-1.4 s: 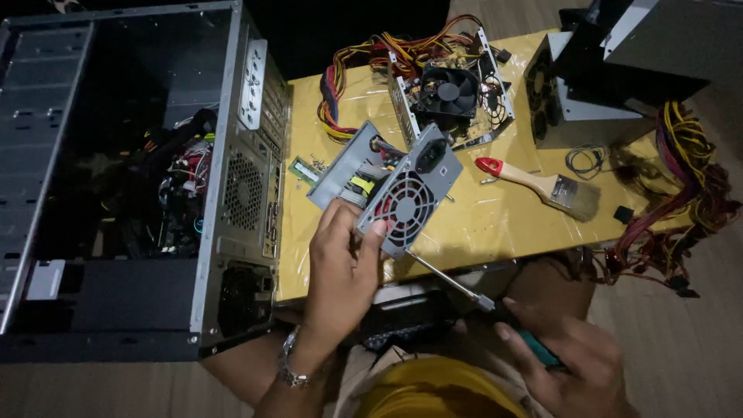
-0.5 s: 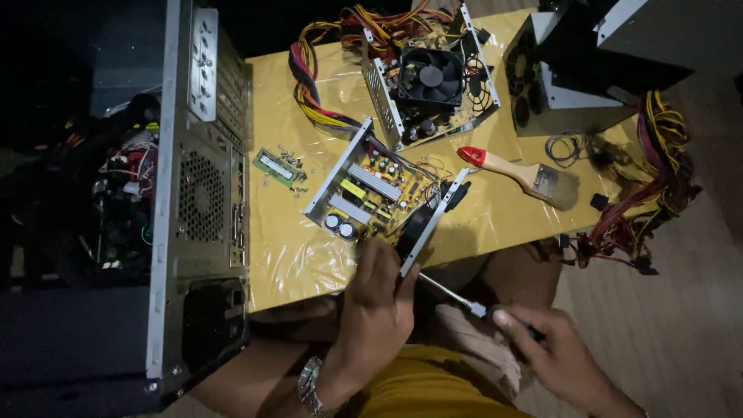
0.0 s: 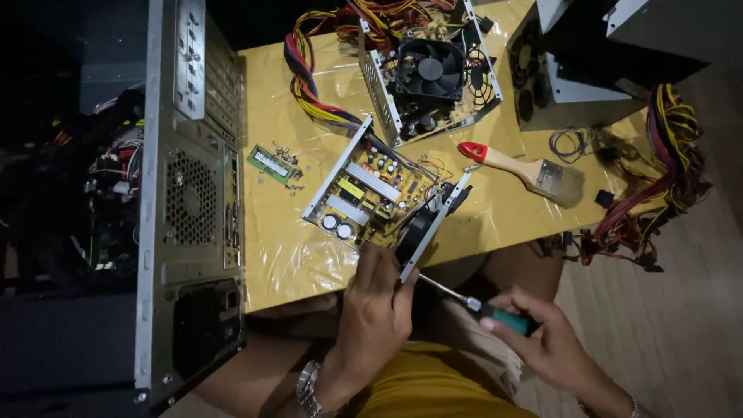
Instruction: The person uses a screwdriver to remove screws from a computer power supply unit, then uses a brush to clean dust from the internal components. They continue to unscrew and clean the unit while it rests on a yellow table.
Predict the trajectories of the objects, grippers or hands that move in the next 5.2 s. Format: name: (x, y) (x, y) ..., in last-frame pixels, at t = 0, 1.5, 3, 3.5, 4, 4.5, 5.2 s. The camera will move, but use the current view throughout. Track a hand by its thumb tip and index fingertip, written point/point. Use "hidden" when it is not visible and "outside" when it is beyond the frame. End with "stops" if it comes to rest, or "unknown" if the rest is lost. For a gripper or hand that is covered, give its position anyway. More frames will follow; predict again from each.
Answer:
open grey power supply with yellow circuit board and fan grille: (387, 200) (385, 210) (387, 205) (396, 228) stops
screwdriver with green and black handle: (481, 308) (487, 301) (524, 229) (534, 209) (530, 202) (523, 205) (522, 210)
left hand: (414, 271)/(402, 269) (422, 279)/(404, 270) (374, 279)/(380, 251) (397, 304)/(402, 277) (282, 218)/(286, 202) (278, 187)/(283, 185) (298, 203)/(294, 188)
right hand: (487, 322)/(486, 316) (498, 313)/(484, 311) (483, 257)/(488, 227) (475, 241)/(499, 239) (480, 241)/(499, 229) (473, 249)/(491, 235) (487, 236)/(489, 233)

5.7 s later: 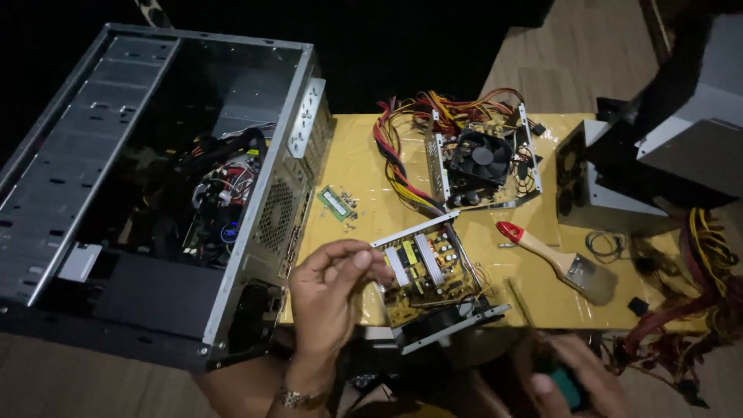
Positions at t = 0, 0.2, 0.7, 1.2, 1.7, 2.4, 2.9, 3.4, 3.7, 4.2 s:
open grey power supply with yellow circuit board and fan grille: (433, 280) (433, 280) (433, 280) (433, 280) (433, 280) (434, 269) (433, 252) (425, 246) (423, 250) (423, 253)
screwdriver with green and black handle: (537, 346) (511, 348) (487, 347) (495, 355) (497, 380) (552, 391) (564, 383) (555, 379) stops
small silver screw: hidden hidden (417, 288) (420, 295) (448, 329) (497, 314) (498, 296) (492, 293) hidden hidden
left hand: (368, 260)/(369, 246) (389, 278)/(394, 263) (405, 283)/(412, 280) (415, 291)/(421, 288) (446, 322)/(450, 324) (505, 333)/(499, 293) (488, 296)/(486, 267) (484, 290)/(479, 276) (488, 293)/(484, 278) (488, 297)/(483, 292)
right hand: (539, 375)/(539, 339) (513, 376)/(508, 345) (494, 370)/(497, 356) (500, 367)/(500, 353) (520, 394)/(497, 367) (574, 412)/(557, 392) (580, 416)/(570, 385) (568, 410)/(568, 377) (566, 408)/(567, 375) (561, 411)/(565, 378)

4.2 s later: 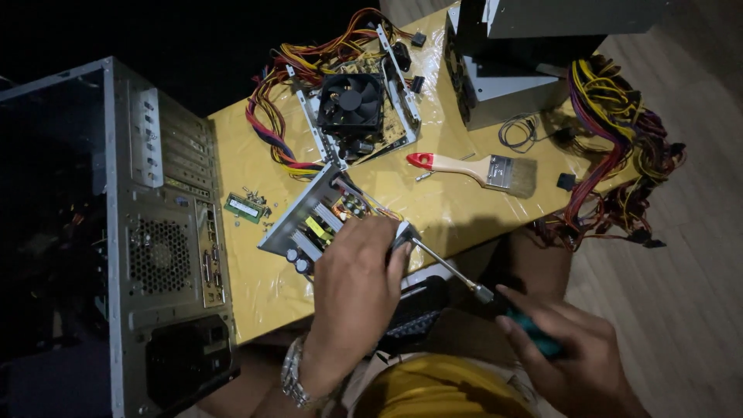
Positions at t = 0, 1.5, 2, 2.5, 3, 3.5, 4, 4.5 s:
left hand: (403, 246)/(393, 245) (416, 248)/(414, 223) (417, 242)/(417, 226) (416, 244)/(417, 229) (416, 243)/(417, 228) (418, 245)/(415, 227) (416, 247)/(415, 230) (394, 262)/(408, 260)
right hand: (505, 325)/(501, 291) (497, 318)/(495, 307) (499, 301)/(486, 303) (496, 303)/(488, 301) (493, 304)/(488, 301) (490, 311)/(495, 306) (487, 312)/(496, 303) (497, 304)/(486, 301)

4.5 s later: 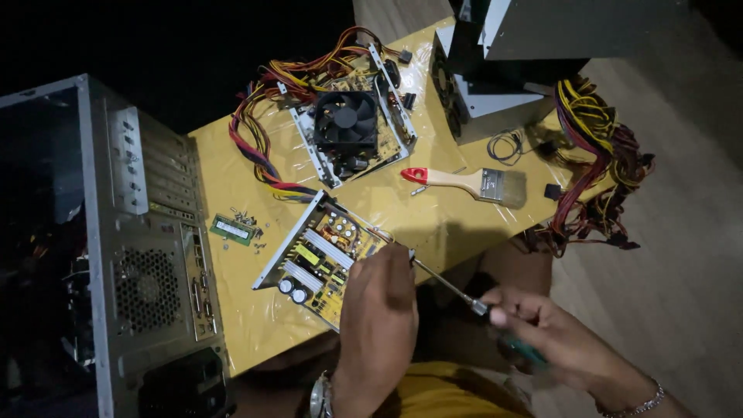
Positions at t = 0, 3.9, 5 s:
open grey power supply with yellow circuit board and fan grille: (331, 260) (288, 257) (348, 259)
screwdriver with green and black handle: (483, 310) (458, 233) (475, 208)
left hand: (396, 280)/(410, 277) (359, 264)/(356, 262) (244, 218)/(257, 227)
right hand: (493, 313)/(481, 310) (445, 266)/(432, 231) (430, 242)/(458, 241)

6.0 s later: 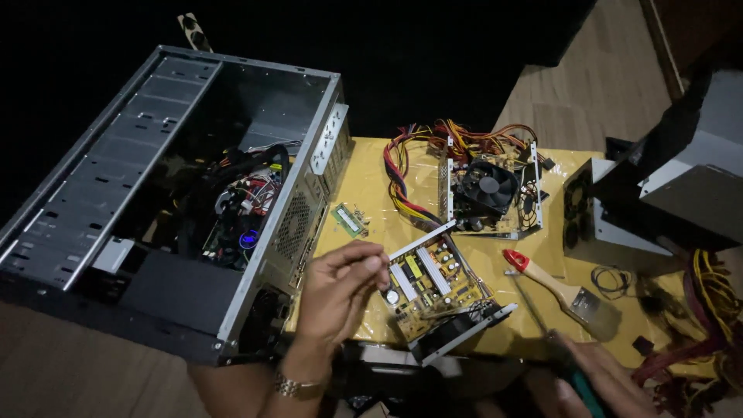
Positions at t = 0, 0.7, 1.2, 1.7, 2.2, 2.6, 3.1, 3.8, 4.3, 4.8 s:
open grey power supply with yellow circuit board and fan grille: (441, 291) (441, 291) (441, 291) (434, 277) (431, 292) (427, 289) (426, 289) (427, 293) (418, 275) (423, 279)
screwdriver with green and black handle: (555, 343) (493, 368) (508, 393) (568, 413) (573, 405) (553, 381) (538, 368) (539, 364) (547, 381) (554, 398)
small silver screw: hidden (407, 306) (433, 339) (511, 329) (483, 316) (472, 296) hidden hidden hidden hidden
left hand: (377, 264)/(380, 251) (403, 307)/(409, 300) (431, 338)/(434, 330) (486, 338)/(496, 305) (461, 298)/(462, 267) (452, 291)/(460, 261) (451, 290)/(461, 267) (454, 292)/(460, 273) (471, 318)/(474, 290) (467, 324)/(482, 304)
right hand: (575, 372)/(548, 338) (504, 389)/(502, 357) (528, 413)/(516, 385) outside outside/(605, 415) (561, 409)/(574, 398) outside/(559, 382) outside/(566, 375) outside/(572, 383) outside/(575, 407)

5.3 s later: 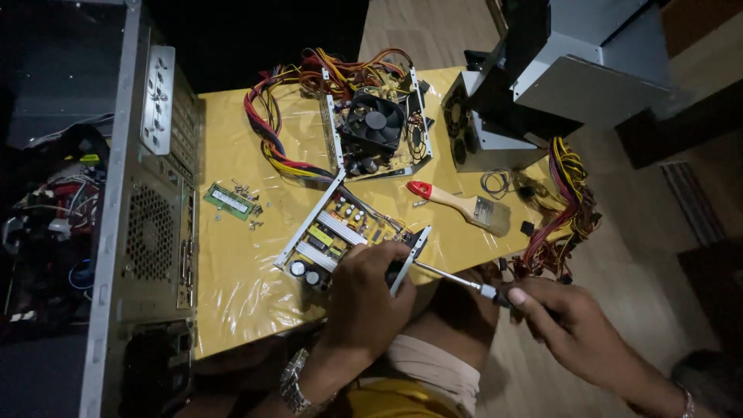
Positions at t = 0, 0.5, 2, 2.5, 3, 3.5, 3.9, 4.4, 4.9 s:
open grey power supply with yellow circuit board and fan grille: (346, 239) (344, 236) (307, 234) (300, 232) (296, 227) (293, 219) (288, 212) (286, 214) (291, 220)
screwdriver with green and black handle: (493, 294) (487, 294) (454, 212) (450, 188) (462, 189) (465, 194) (459, 192) (460, 194) (464, 214)
left hand: (399, 274)/(408, 250) (398, 273)/(403, 253) (341, 240)/(348, 190) (333, 235)/(337, 185) (328, 235)/(337, 184) (319, 230)/(331, 183) (317, 224)/(331, 182) (319, 228)/(331, 185) (324, 233)/(337, 189)
right hand: (513, 299)/(492, 290) (497, 299)/(505, 326) (498, 240)/(477, 197) (483, 206)/(474, 163) (483, 217)/(479, 175) (520, 219)/(485, 169) (509, 228)/(481, 174) (534, 226)/(486, 177) (487, 251)/(487, 197)

